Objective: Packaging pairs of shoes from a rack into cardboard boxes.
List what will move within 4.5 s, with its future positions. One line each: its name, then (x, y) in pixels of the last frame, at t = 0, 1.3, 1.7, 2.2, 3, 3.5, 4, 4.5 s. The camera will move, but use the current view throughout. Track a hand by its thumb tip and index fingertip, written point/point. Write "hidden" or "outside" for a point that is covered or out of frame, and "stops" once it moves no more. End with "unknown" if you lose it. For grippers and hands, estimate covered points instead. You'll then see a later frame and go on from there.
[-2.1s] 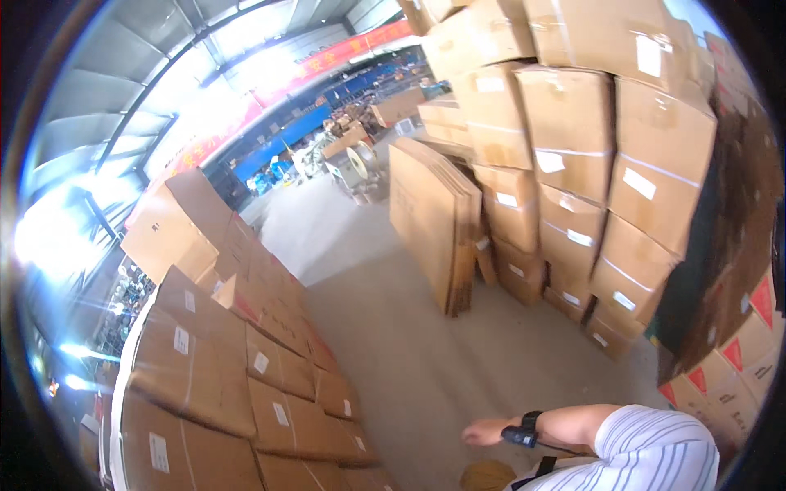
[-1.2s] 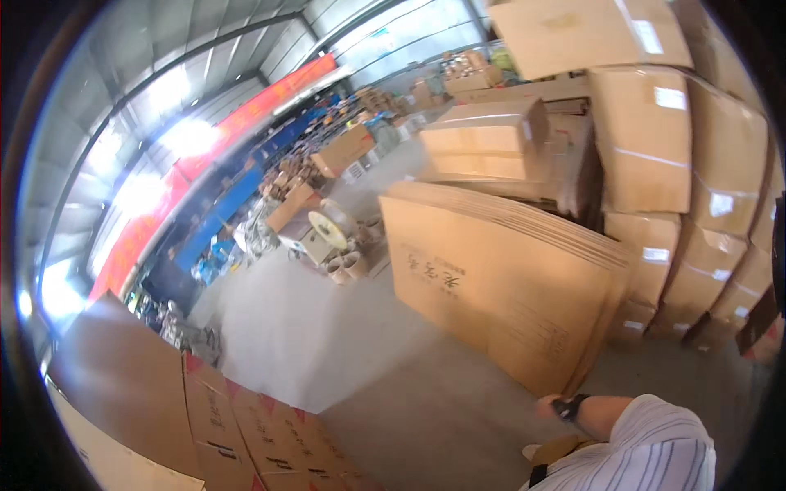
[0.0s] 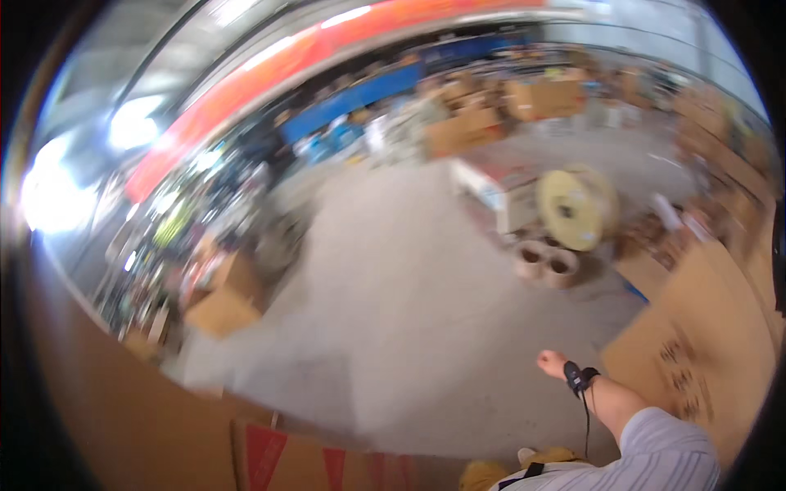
left hand: outside/(499, 485) (256, 294)/(260, 300) (224, 296)/(226, 298) (194, 297)/(196, 300) (164, 313)/(165, 315) (155, 317)/(156, 319) (152, 312)/(154, 314) (153, 302)/(155, 304)
right hand: (550, 362)/(553, 361) (248, 295)/(249, 299) (305, 274)/(307, 275) (243, 293)/(245, 294) (195, 308)/(197, 307) (178, 308)/(181, 308) (170, 310)/(172, 312) (166, 294)/(167, 295)

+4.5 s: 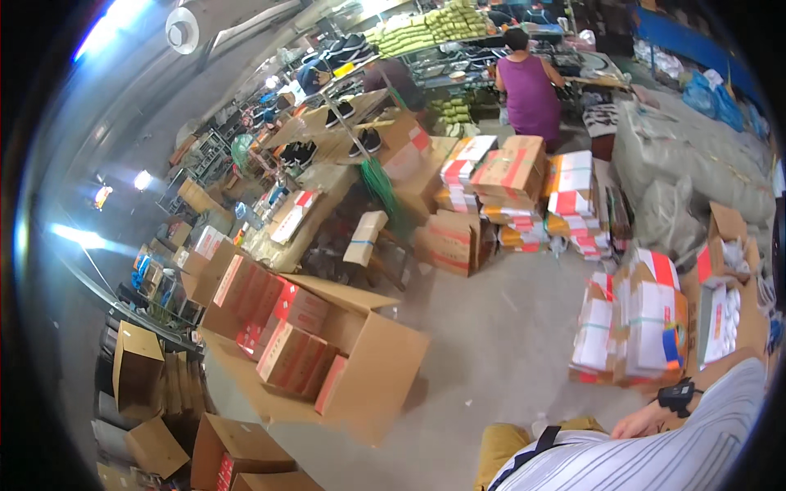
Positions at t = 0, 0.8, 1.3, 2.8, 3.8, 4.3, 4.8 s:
left hand: (484, 485)/(484, 478) (395, 264)/(400, 274) (406, 297)/(413, 306) (316, 251)/(320, 253) (330, 252)/(328, 257) (330, 240)/(330, 246) (303, 243)/(303, 245)
right hand: (615, 451)/(612, 458) (475, 238)/(478, 245) (379, 240)/(382, 245) (331, 213)/(333, 212) (348, 225)/(351, 226) (334, 212)/(334, 214) (323, 193)/(323, 192)

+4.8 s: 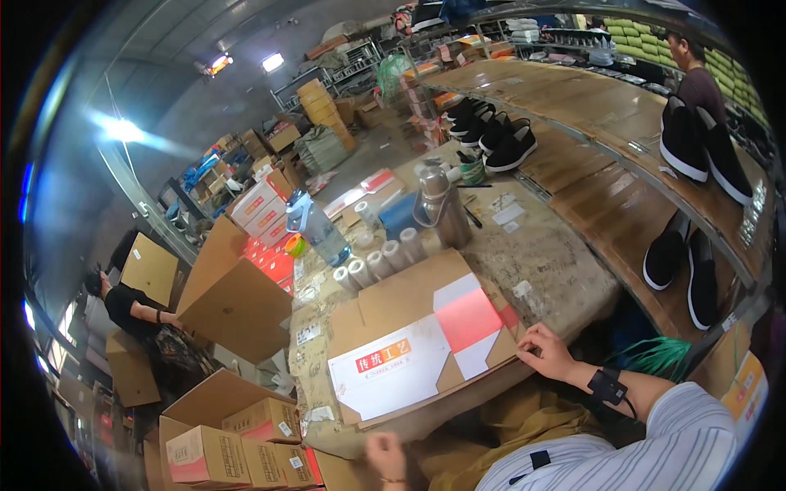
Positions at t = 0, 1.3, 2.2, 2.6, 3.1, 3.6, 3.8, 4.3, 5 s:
white, orange and red shoe box: (415, 340) (391, 325) (405, 323) (407, 327) (409, 327) (413, 323) (409, 327) (388, 324) (396, 320)
black slip-on shoe with white-rimmed sole: (683, 141) (683, 141) (683, 141) (683, 141) (683, 141) (672, 133) (624, 128) (453, 279) (432, 317)
black slip-on shoe with white-rimmed sole: (725, 157) (725, 157) (725, 157) (725, 157) (725, 157) (727, 160) (665, 121) (513, 265) (505, 292)
left hand: (392, 436)/(388, 440) (313, 342)/(323, 324) (364, 345)/(345, 327) (353, 338)/(330, 323) (384, 345)/(366, 327) (385, 334)/(366, 317) (381, 336)/(364, 317) (416, 356)/(406, 339) (396, 354)/(396, 342)
right hand: (518, 357)/(519, 348) (457, 325)/(443, 295) (437, 287)/(427, 253) (436, 274)/(443, 252) (530, 216)/(539, 198) (682, 130)/(694, 133) (641, 117)/(650, 116) (515, 283)/(496, 278) (485, 326)/(474, 316)

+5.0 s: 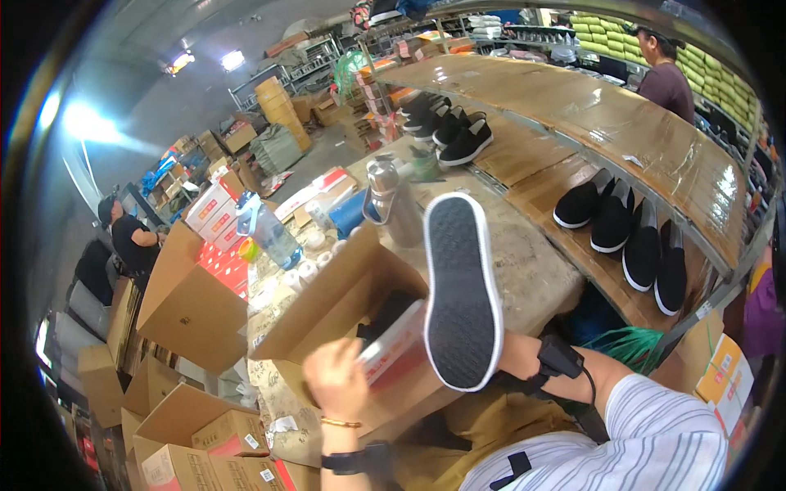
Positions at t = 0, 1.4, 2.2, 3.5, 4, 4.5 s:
white, orange and red shoe box: (350, 325) (357, 337) (357, 335) outside hidden hidden
left hand: (352, 361)/(351, 348) (339, 397)/(319, 363) (364, 384)/(333, 333) unknown
right hand: (443, 328)/(431, 318) (423, 333)/(365, 298) (408, 328)/(357, 299) (356, 384)/(334, 372) (354, 400)/(334, 385) (347, 403)/(329, 387)

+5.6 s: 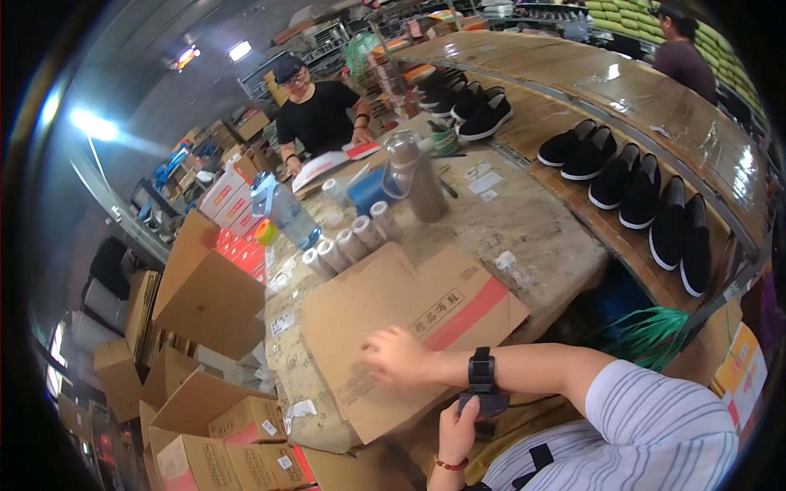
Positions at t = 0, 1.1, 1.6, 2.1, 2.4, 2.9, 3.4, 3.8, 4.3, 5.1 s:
brown shoe box with red stripe: (405, 331) (400, 330) (390, 319) (401, 337) (373, 312) (389, 307) (397, 322) (392, 310) (394, 306) (367, 304)
black cloth shoe with dark sole: (613, 179) (613, 179) (613, 179) (613, 179) (613, 179) (613, 179) (613, 179) (613, 179) (612, 186) (526, 288)
black cloth shoe with dark sole: (641, 194) (641, 194) (641, 194) (641, 194) (641, 194) (641, 194) (641, 194) (641, 194) (635, 209) (569, 233)
left hand: (469, 397)/(482, 400) (375, 420)/(340, 413) (331, 424)/(300, 408) (314, 394)/(285, 366) (280, 337)/(295, 319) (342, 349)/(296, 320) (338, 354)/(304, 326) (364, 332)/(341, 313) (362, 333)/(341, 316) (466, 337)/(459, 323)
right hand: (372, 378)/(366, 366) (488, 325)/(485, 292) (497, 345)/(487, 289) (510, 275)/(483, 237) (407, 307)/(386, 288) (424, 203)/(424, 199) (428, 272)/(422, 237) (528, 215)/(531, 212) (621, 171)/(632, 163) (512, 253)/(505, 253)

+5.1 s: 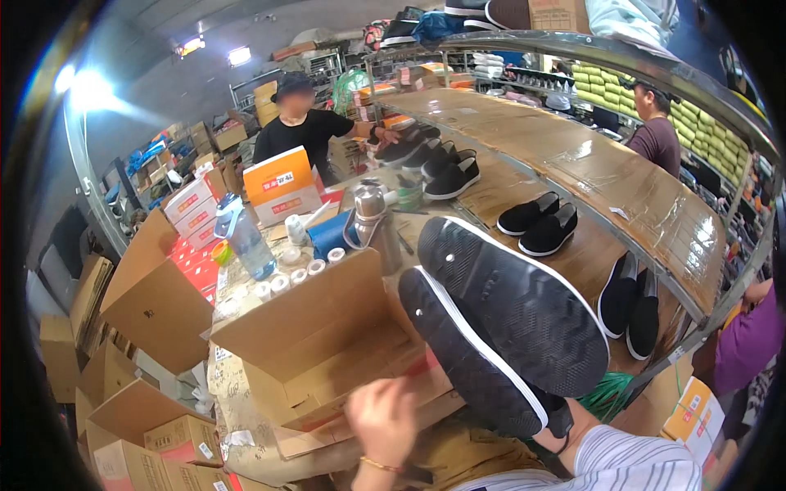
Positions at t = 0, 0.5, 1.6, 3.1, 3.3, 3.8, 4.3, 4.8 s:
brown shoe box with red stripe: (325, 350) (325, 350) (323, 381) outside hidden hidden hidden hidden
brown shoe box with red stripe: (411, 399) (411, 399) (411, 399) (411, 399) (411, 399) (411, 399) (411, 399) (337, 375)
black cloth shoe with dark sole: (469, 354) (327, 382) hidden hidden hidden hidden hidden hidden
black cloth shoe with dark sole: (516, 307) (446, 349) hidden hidden hidden hidden hidden hidden
left hand: (407, 393)/(402, 379) (338, 386)/(340, 363) (288, 411)/(280, 380) unknown
right hand: (459, 320)/(452, 319) (417, 351)/(408, 342) (400, 356)/(364, 320) (377, 339)/(363, 318) (374, 350)/(363, 334) (369, 370)/(359, 356) (398, 351)/(390, 339) (440, 396)/(441, 360)

